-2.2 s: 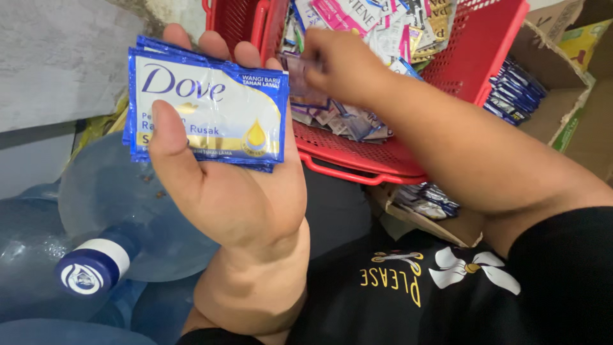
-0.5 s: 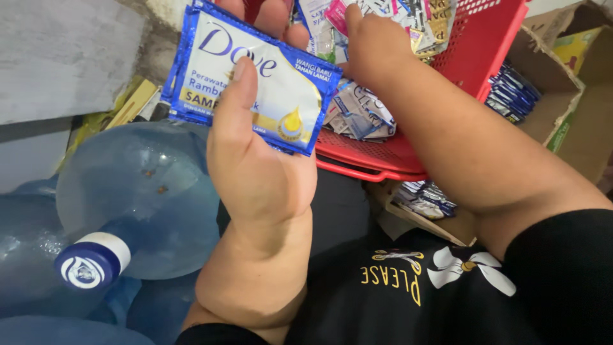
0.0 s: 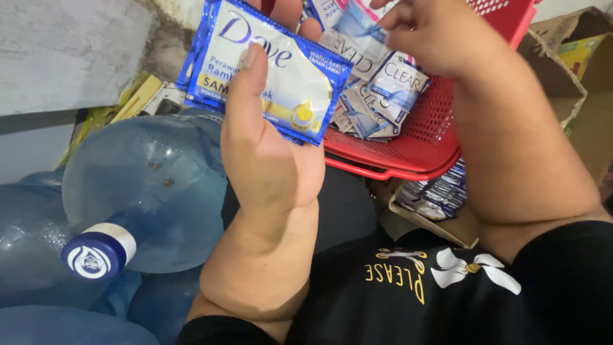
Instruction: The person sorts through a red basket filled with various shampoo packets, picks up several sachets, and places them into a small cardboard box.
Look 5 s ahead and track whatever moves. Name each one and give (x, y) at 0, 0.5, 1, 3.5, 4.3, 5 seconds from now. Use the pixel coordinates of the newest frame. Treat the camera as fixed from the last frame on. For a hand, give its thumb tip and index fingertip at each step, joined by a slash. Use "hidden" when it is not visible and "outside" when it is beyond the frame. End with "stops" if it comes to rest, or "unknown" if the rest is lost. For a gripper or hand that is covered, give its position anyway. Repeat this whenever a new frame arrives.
stack of Dove shampoo sachets: (266, 72) (261, 72) (263, 73) (259, 75) (247, 78) (253, 76)
left hand: (250, 60)/(259, 21) (240, 60)/(256, 20) (242, 60)/(255, 19) (248, 70)/(253, 23) (234, 71)/(242, 29) (240, 70)/(250, 24)
right hand: (393, 43)/(385, 21) (387, 36)/(396, 8) (312, 75)/(322, 63) (379, 38)/(406, 15) (358, 54)/(355, 30) (387, 5)/(400, 13)

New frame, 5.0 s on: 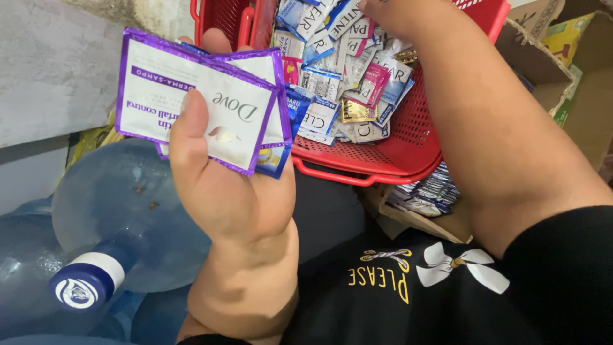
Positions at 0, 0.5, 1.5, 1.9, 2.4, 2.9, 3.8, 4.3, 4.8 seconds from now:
stack of Dove shampoo sachets: (206, 103) (214, 110) (211, 109) (208, 108) (212, 105) (211, 107) (224, 114) (230, 104) (234, 107)
left hand: (189, 100)/(199, 52) (197, 106)/(201, 51) (193, 104)/(203, 51) (195, 103)/(204, 52) (197, 99)/(205, 48) (198, 103)/(202, 50) (210, 108)/(217, 56) (217, 94)/(222, 49) (221, 96)/(229, 54)
right hand: (362, 6)/(377, 12) (357, 38)/(357, 11) (383, 128)/(375, 124) (390, 98)/(392, 49) (357, 110)/(338, 86) (364, 62)/outside (353, 15)/outside (332, 74)/(299, 31) (360, 126)/(331, 93)

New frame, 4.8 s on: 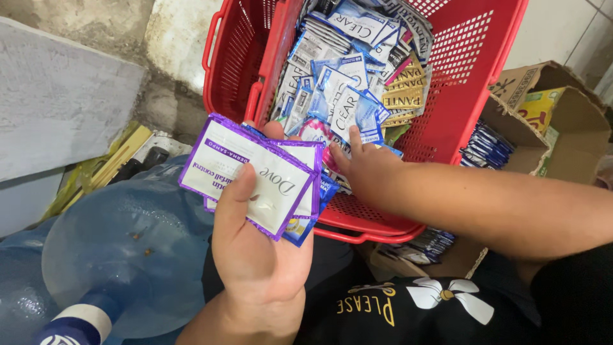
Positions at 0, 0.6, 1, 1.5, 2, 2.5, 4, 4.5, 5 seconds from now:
stack of Dove shampoo sachets: (255, 178) (252, 179) (251, 181) (255, 181) (256, 184) (260, 180) (225, 180) (226, 185) (230, 189)
left hand: (246, 171)/(253, 128) (242, 172)/(250, 129) (242, 172)/(253, 130) (246, 172)/(255, 130) (246, 177)/(257, 131) (253, 178)/(259, 125) (214, 180)/(217, 132) (217, 185)/(219, 138) (222, 189)/(223, 143)
right hand: (359, 176)/(333, 143) (367, 112)/(363, 91) (384, 63)/(384, 23) (408, 94)/(409, 44) (389, 208)/(363, 185) (441, 247)/(422, 222) (349, 136)/(356, 88) (338, 203)/(325, 180) (360, 178)/(357, 146)

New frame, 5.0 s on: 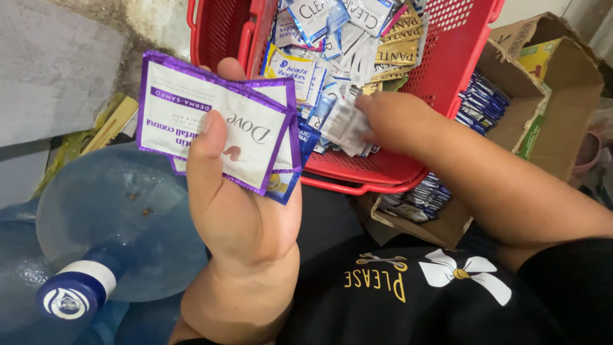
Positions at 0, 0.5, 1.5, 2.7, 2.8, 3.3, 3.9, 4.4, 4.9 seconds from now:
blue and white Head & Shoulders sachet: hidden hidden hidden (362, 49) (353, 60) (366, 115) (363, 104) stops
left hand: (212, 122)/(211, 74) (211, 118)/(211, 74) (214, 119)/(216, 75) (210, 121)/(218, 74) (211, 120)/(217, 74) (213, 121)/(219, 71) (213, 121)/(224, 74) stops
right hand: (363, 136)/(359, 103) (387, 98)/(388, 81) (382, 82)/(382, 75) (384, 75)/(392, 17) (389, 70)/outside (399, 92)/(386, 80) (399, 87)/(381, 70) (402, 38)/(389, 18) (350, 141)/(319, 117)

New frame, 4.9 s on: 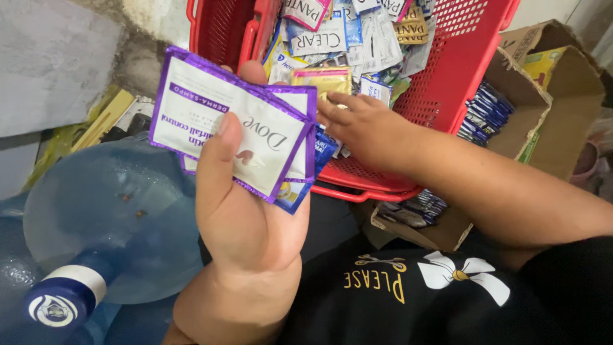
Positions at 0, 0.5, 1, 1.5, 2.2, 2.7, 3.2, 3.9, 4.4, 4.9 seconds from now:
blue and white Head & Shoulders sachet: (374, 94) (374, 94) (374, 94) (366, 136) hidden hidden hidden hidden hidden hidden
black and pink Sunsilk sachet: hidden hidden (306, 53) (306, 53) (306, 53) (306, 53) (297, 33) (303, 32) stops
left hand: (226, 124)/(232, 67) (227, 122)/(233, 69) (227, 121)/(232, 67) (230, 123)/(237, 71) (229, 123)/(236, 69) (224, 117)/(234, 71) (221, 123)/(224, 79) (225, 122)/(227, 75) stops
right hand: (350, 140)/(320, 116) (398, 91)/(385, 86) (392, 52)/(361, 8) (381, 143)/(362, 125) (368, 127)/(359, 112) (338, 117)/(342, 103) (308, 94)/(303, 73) (396, 25)/(395, 19) (379, 143)/(360, 119) (371, 163)/(354, 125)

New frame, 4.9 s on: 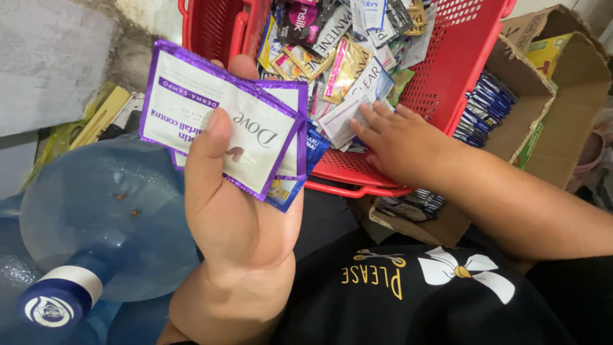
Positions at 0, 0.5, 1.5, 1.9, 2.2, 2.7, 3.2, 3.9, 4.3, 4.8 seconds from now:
stack of Dove shampoo sachets: (226, 123) (227, 123) (224, 122) (222, 122) (216, 123) (211, 123) (215, 126) (205, 126) stops
blue and white Clear sachet: hidden hidden hidden hidden (313, 31) (316, 28) (354, 23) (378, 2) stops
left hand: (216, 120)/(219, 67) (216, 118)/(221, 67) (214, 117)/(217, 66) (214, 122)/(221, 72) (206, 122)/(210, 66) (202, 123)/(206, 70) (204, 123)/(205, 77) (195, 125)/(200, 70) (198, 122)/(202, 69) (197, 120)/(195, 67)
right hand: (371, 157)/(353, 119) (369, 120)/(360, 110) (365, 144)/(346, 99) (348, 65)/(350, 16) (362, 45)/(357, 20) (330, 124)/(306, 96) (329, 114)/(331, 92) (331, 116)/(345, 64) (311, 108)/(290, 90) (341, 85)/(330, 61)

